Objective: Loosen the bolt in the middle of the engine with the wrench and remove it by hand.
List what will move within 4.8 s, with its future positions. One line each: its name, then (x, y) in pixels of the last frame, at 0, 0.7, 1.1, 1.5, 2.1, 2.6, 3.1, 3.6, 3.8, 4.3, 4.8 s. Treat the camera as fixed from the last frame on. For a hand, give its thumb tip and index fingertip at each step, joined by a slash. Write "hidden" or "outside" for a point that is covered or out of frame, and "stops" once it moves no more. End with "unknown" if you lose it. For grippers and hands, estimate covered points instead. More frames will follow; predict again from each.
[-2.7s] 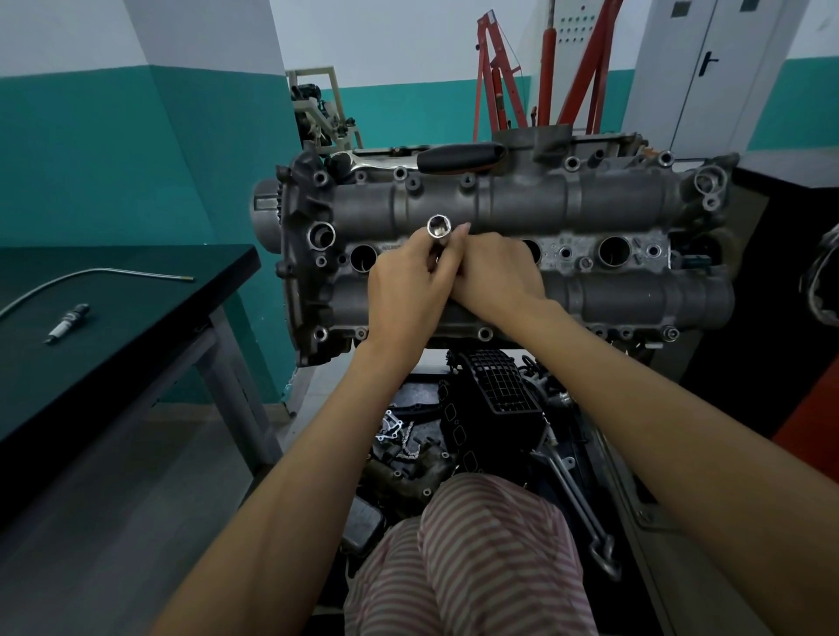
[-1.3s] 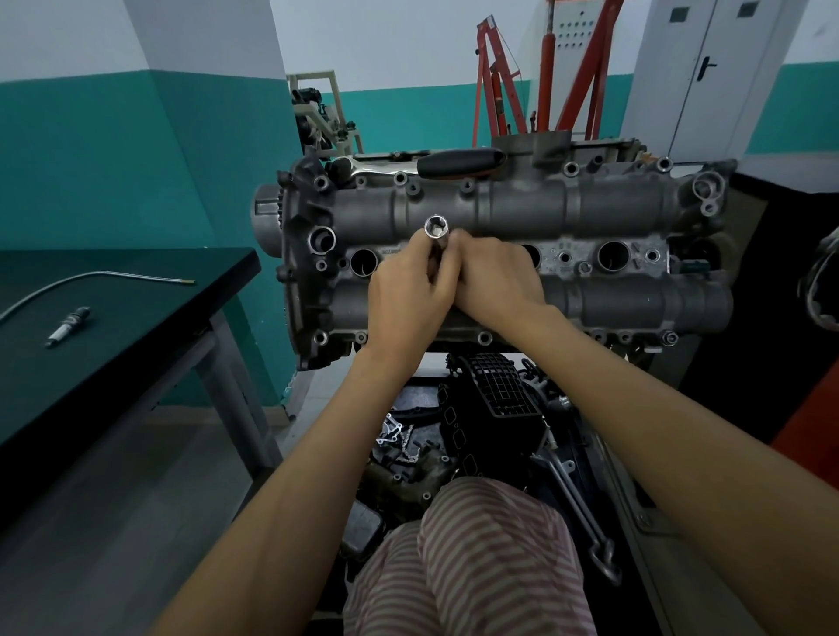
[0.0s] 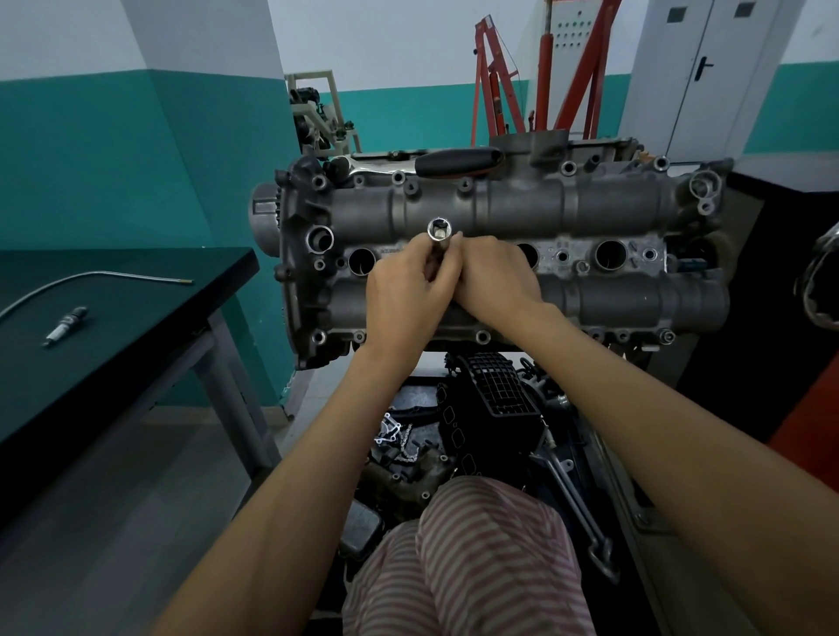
left hand: (452, 236)/(437, 275) (448, 240)/(435, 262) (454, 237)/(437, 270) (454, 235)/(433, 278) (455, 236)/(440, 268) (453, 236)/(438, 269) (454, 237)/(436, 265) (451, 237)/(438, 273) (447, 239)/(438, 262) (447, 239)/(432, 266) (450, 242)/(430, 260)
right hand: (443, 255)/(450, 270) (434, 257)/(451, 253) (440, 258)/(450, 264) (437, 254)/(447, 258) (439, 255)/(449, 256) (436, 255)/(447, 257) (439, 255)/(449, 254) (438, 254)/(448, 256) (431, 257)/(451, 254) stops

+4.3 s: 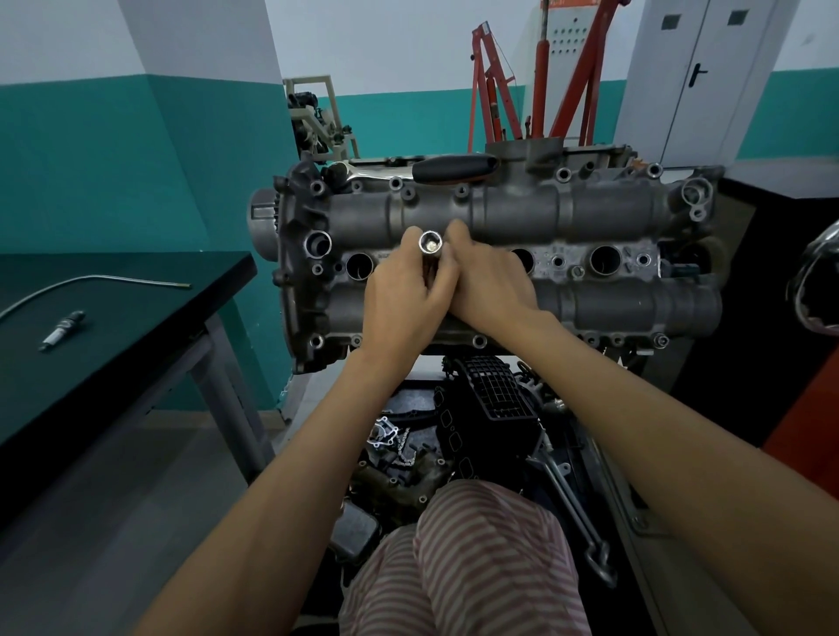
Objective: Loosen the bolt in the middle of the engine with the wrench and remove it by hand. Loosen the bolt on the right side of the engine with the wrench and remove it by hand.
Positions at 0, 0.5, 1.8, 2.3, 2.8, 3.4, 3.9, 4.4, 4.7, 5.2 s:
chrome socket wrench with extension bar: (430, 252) (424, 251) (419, 231) (446, 268) (468, 298) (480, 363) (472, 407) (137, 386) (71, 406) (77, 410)
spark plug with white insulator: hidden hidden hidden hidden hidden (429, 233) (271, 239) (24, 286) outside hidden
left hand: (444, 244)/(429, 271) (446, 247)/(427, 264) (444, 239)/(407, 230) unknown

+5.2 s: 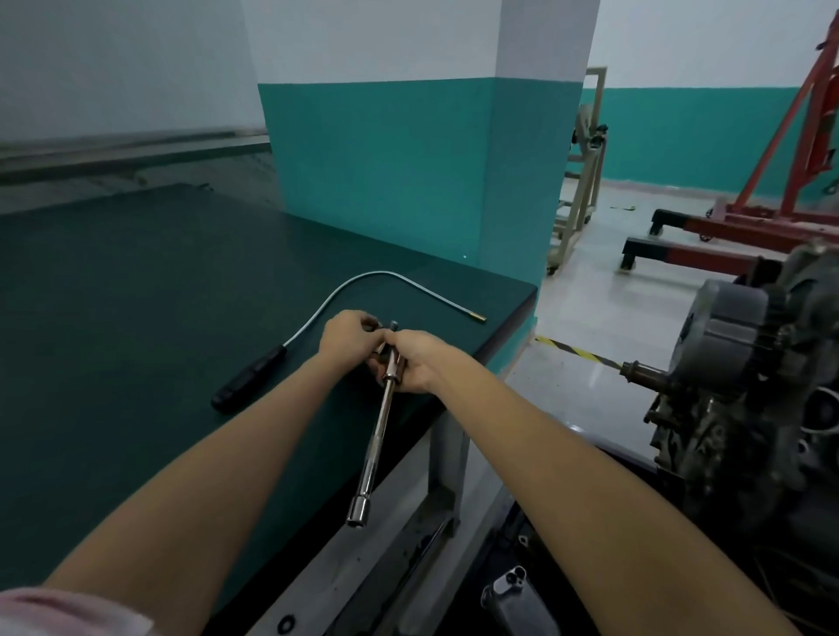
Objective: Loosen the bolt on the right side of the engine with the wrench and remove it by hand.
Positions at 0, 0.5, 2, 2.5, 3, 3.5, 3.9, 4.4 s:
chrome socket wrench with extension bar: (378, 433) (359, 460) hidden hidden outside outside outside outside
left hand: (386, 328)/(376, 321) (358, 345)/(345, 321) unknown

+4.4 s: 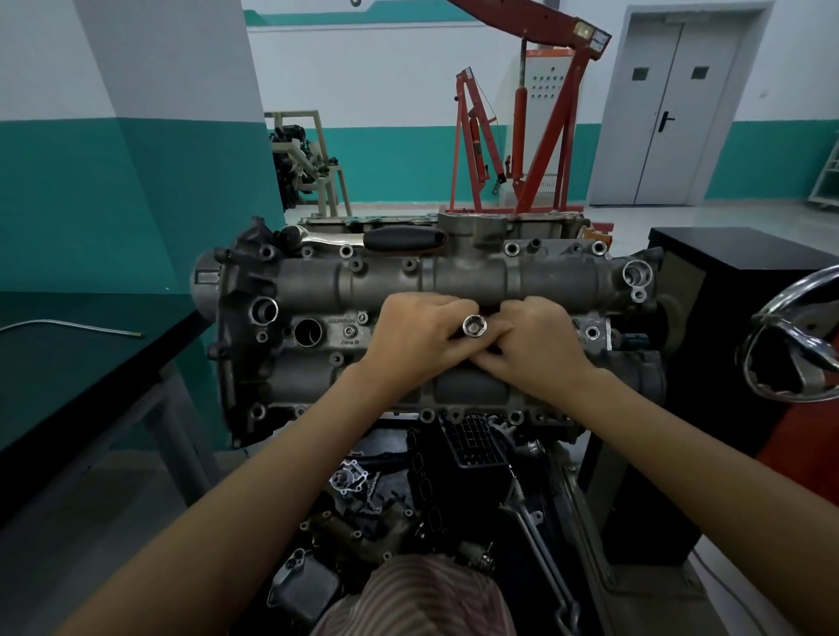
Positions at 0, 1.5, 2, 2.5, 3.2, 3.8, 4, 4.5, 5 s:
left hand: (501, 313)/(449, 335) (488, 325)/(460, 326) (492, 318)/(459, 339) (487, 317)/(464, 324) (485, 316)/(460, 327) (489, 317)/(462, 333) (496, 325)/(457, 338) stops
right hand: (464, 336)/(500, 347) (464, 335)/(479, 327) (462, 330)/(480, 331) (459, 332)/(477, 316) (455, 339)/(475, 320) (454, 341)/(475, 330) (471, 338)/(494, 354) (463, 335)/(491, 347) (464, 336)/(481, 337)

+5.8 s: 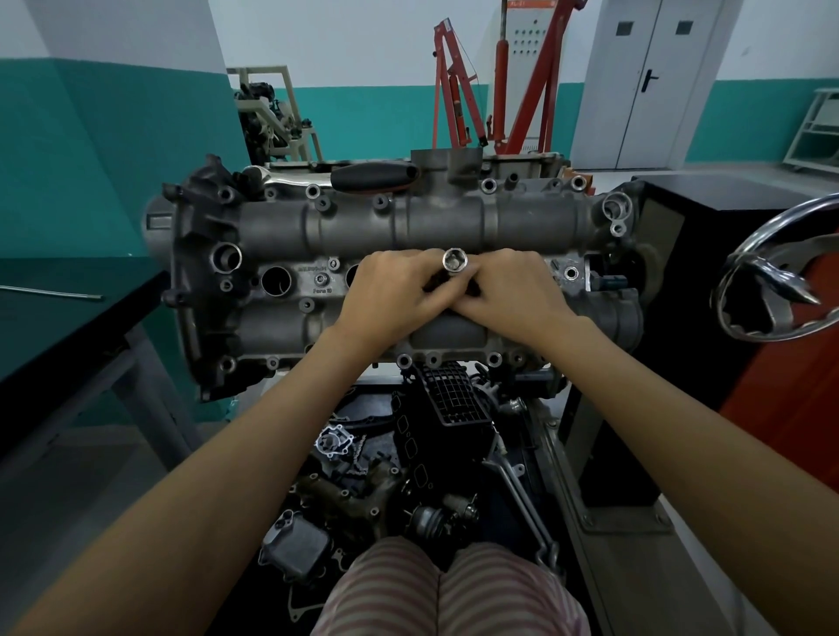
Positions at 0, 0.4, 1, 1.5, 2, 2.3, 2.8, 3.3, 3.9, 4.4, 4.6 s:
left hand: (465, 261)/(434, 286) (464, 260)/(434, 281) (469, 263)/(432, 285) (469, 262)/(434, 283) (467, 263)/(434, 278) (465, 260)/(429, 287) (466, 258)/(429, 283) (466, 262)/(436, 282) (469, 264)/(433, 283) (468, 263)/(438, 281) (461, 267)/(440, 270)

